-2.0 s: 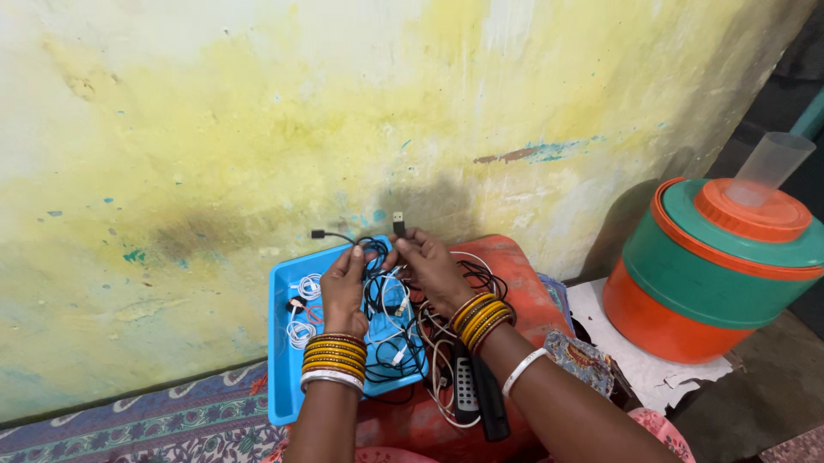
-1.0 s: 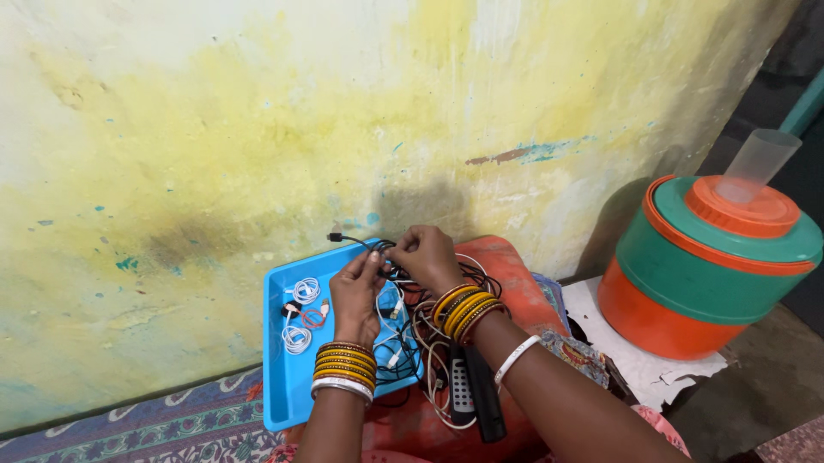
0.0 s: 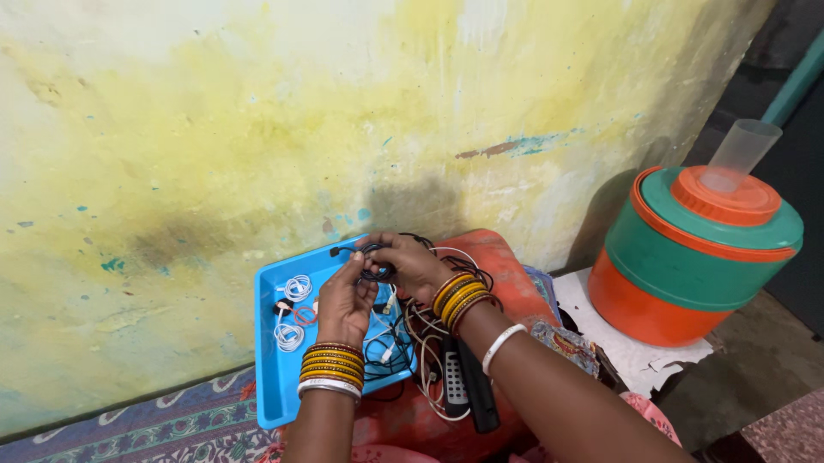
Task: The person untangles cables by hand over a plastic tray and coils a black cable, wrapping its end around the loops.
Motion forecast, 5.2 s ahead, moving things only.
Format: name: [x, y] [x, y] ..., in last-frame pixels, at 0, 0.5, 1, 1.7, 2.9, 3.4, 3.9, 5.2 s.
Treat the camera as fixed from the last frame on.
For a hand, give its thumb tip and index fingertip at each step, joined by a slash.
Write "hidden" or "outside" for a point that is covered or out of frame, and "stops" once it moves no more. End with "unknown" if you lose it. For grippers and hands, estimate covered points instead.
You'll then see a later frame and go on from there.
short black USB cable: [373, 261] [358, 252] [334, 258] [364, 264] [392, 252] [387, 256] stops
left hand: [358, 254]/[362, 255] [338, 248]/[345, 248] [316, 255]/[321, 255] [352, 252]/[347, 259] [381, 246]/[375, 249] [369, 255]/[360, 232] [368, 252]/[362, 239] [383, 256]/[369, 258]
right hand: [368, 252]/[355, 245] [374, 257]/[367, 261] [384, 249]/[379, 247] [403, 229]/[391, 236] [402, 244]/[401, 234] [397, 253]/[396, 244] [400, 250]/[398, 237] [405, 247]/[403, 235]

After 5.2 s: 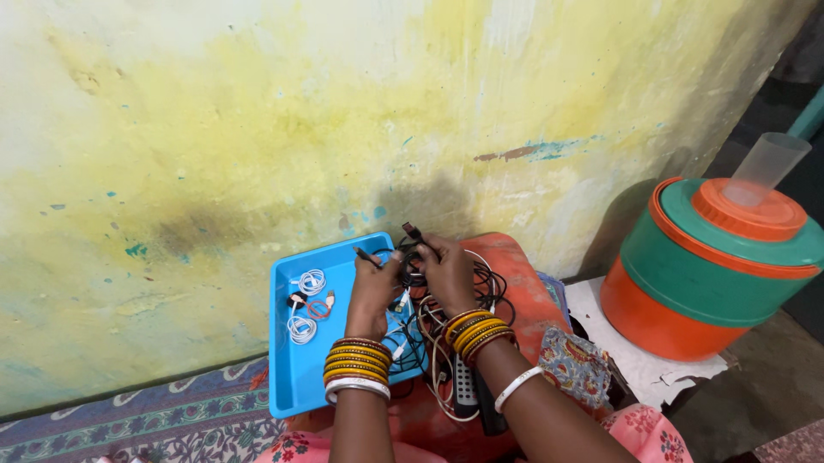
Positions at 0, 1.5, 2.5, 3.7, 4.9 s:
short black USB cable: [400, 258] [398, 259] [390, 264] [384, 264] [408, 264]
left hand: [397, 255]/[383, 256] [397, 254]/[391, 252] [379, 256]/[375, 251] [372, 254]/[370, 252] [379, 251]/[392, 251]
right hand: [420, 248]/[418, 235] [406, 265]/[428, 267] [409, 263]/[406, 250] [412, 249]/[398, 254] [428, 252]/[417, 254]

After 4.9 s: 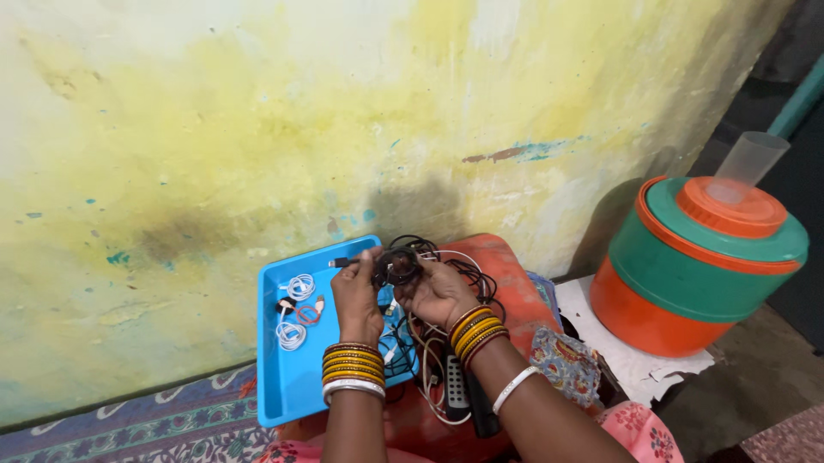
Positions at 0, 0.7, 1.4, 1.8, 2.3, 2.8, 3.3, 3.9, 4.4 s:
short black USB cable: [397, 265] [410, 260] [403, 260] [355, 264] [356, 288] [364, 288] [375, 280] [366, 280] [357, 276]
left hand: [367, 253]/[379, 252] [362, 249]/[374, 250] [391, 261]/[380, 246] [343, 260]/[336, 253] [345, 289]/[338, 283] [334, 273]/[317, 274] [345, 277]/[347, 273] [341, 277]/[355, 282] [334, 271]/[354, 278]
right hand: [416, 252]/[405, 255] [422, 250]/[415, 256] [413, 250]/[405, 252] [369, 256]/[369, 251] [365, 285]/[367, 276] [374, 286]/[380, 281] [385, 274]/[390, 271] [379, 293]/[377, 262] [370, 272]/[365, 252]

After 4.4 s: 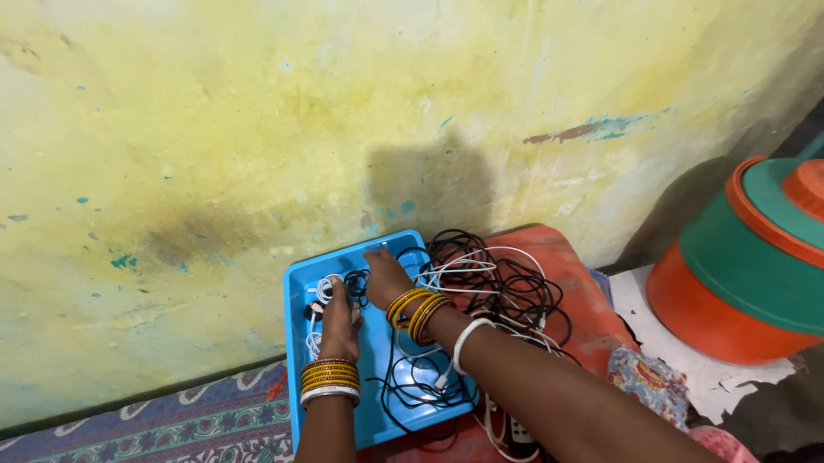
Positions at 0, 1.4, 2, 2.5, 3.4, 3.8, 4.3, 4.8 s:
short black USB cable: [358, 284] [325, 297] stops
thick black cable with ferrite bead: [412, 252] [370, 254] [369, 243] [339, 201] [368, 147] [340, 145] [330, 181] [361, 170]
left hand: [334, 279]/[356, 284] [370, 272]/[384, 280] [366, 266]/[386, 275] [326, 231]/[294, 219] [321, 114]/[331, 145] [194, 43]/[220, 59] [372, 183]/[375, 189] [393, 152]/[389, 178]
right hand: [372, 278]/[366, 256] [397, 270]/[394, 261] [399, 253]/[404, 255] [373, 182]/[370, 184] [357, 149]/[362, 149] [407, 203]/[411, 218] [381, 207]/[383, 211] [406, 196]/[405, 205]

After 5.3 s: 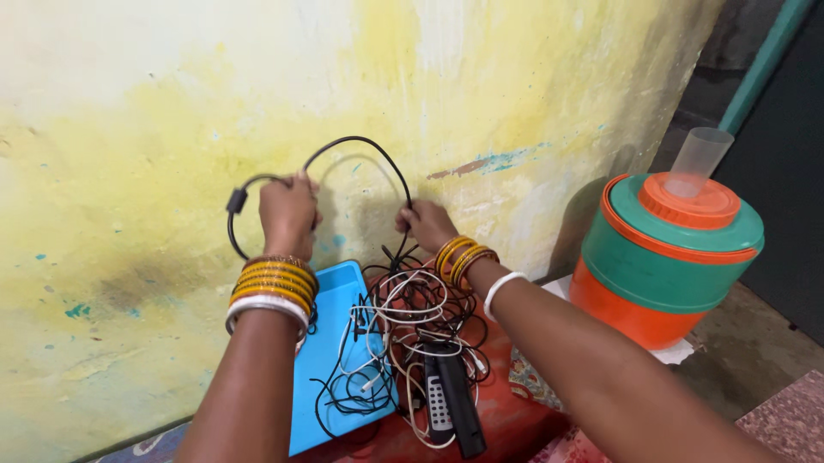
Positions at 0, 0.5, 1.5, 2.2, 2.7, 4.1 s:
thick black cable with ferrite bead: [309, 165] [322, 175] [284, 190] [347, 212] [334, 213] [246, 203]
left hand: [303, 171]/[317, 192] [380, 212]/[382, 221] [308, 165]/[312, 186] [377, 214]/[365, 226] [330, 196]/[334, 203] [292, 181]/[286, 195]
right hand: [403, 210]/[402, 221] [317, 166]/[316, 160] [400, 199]/[391, 203] [359, 216]/[350, 207] [365, 207]/[366, 203] [401, 230]/[398, 230]

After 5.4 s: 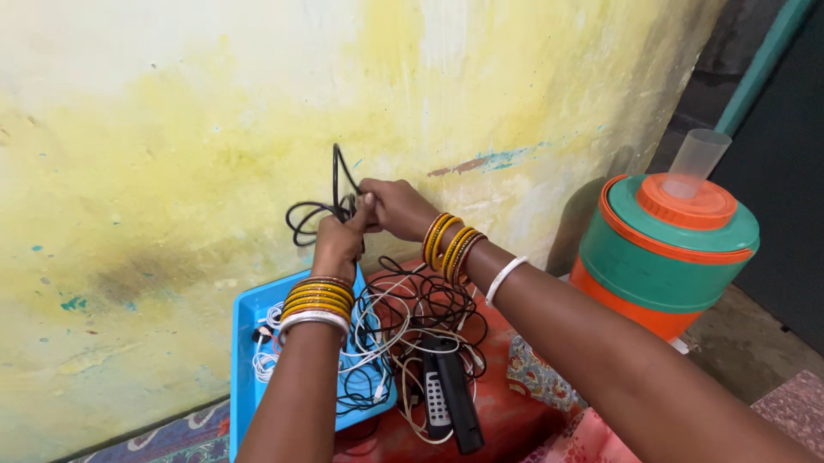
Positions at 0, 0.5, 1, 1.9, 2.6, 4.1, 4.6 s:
thick black cable with ferrite bead: [333, 210] [300, 223] [293, 194] [256, 195] [338, 216] [265, 204] [319, 210]
left hand: [371, 196]/[375, 218] [329, 209]/[337, 218] [330, 191]/[321, 204] [271, 170]/[275, 176] [370, 221]/[367, 224] [282, 174]/[288, 185] [368, 219]/[359, 205]
right hand: [362, 198]/[366, 200] [364, 228]/[363, 218] [407, 199]/[409, 209] [397, 231]/[385, 212] [336, 169]/[341, 180] [377, 205]/[372, 215] [350, 157]/[348, 171]

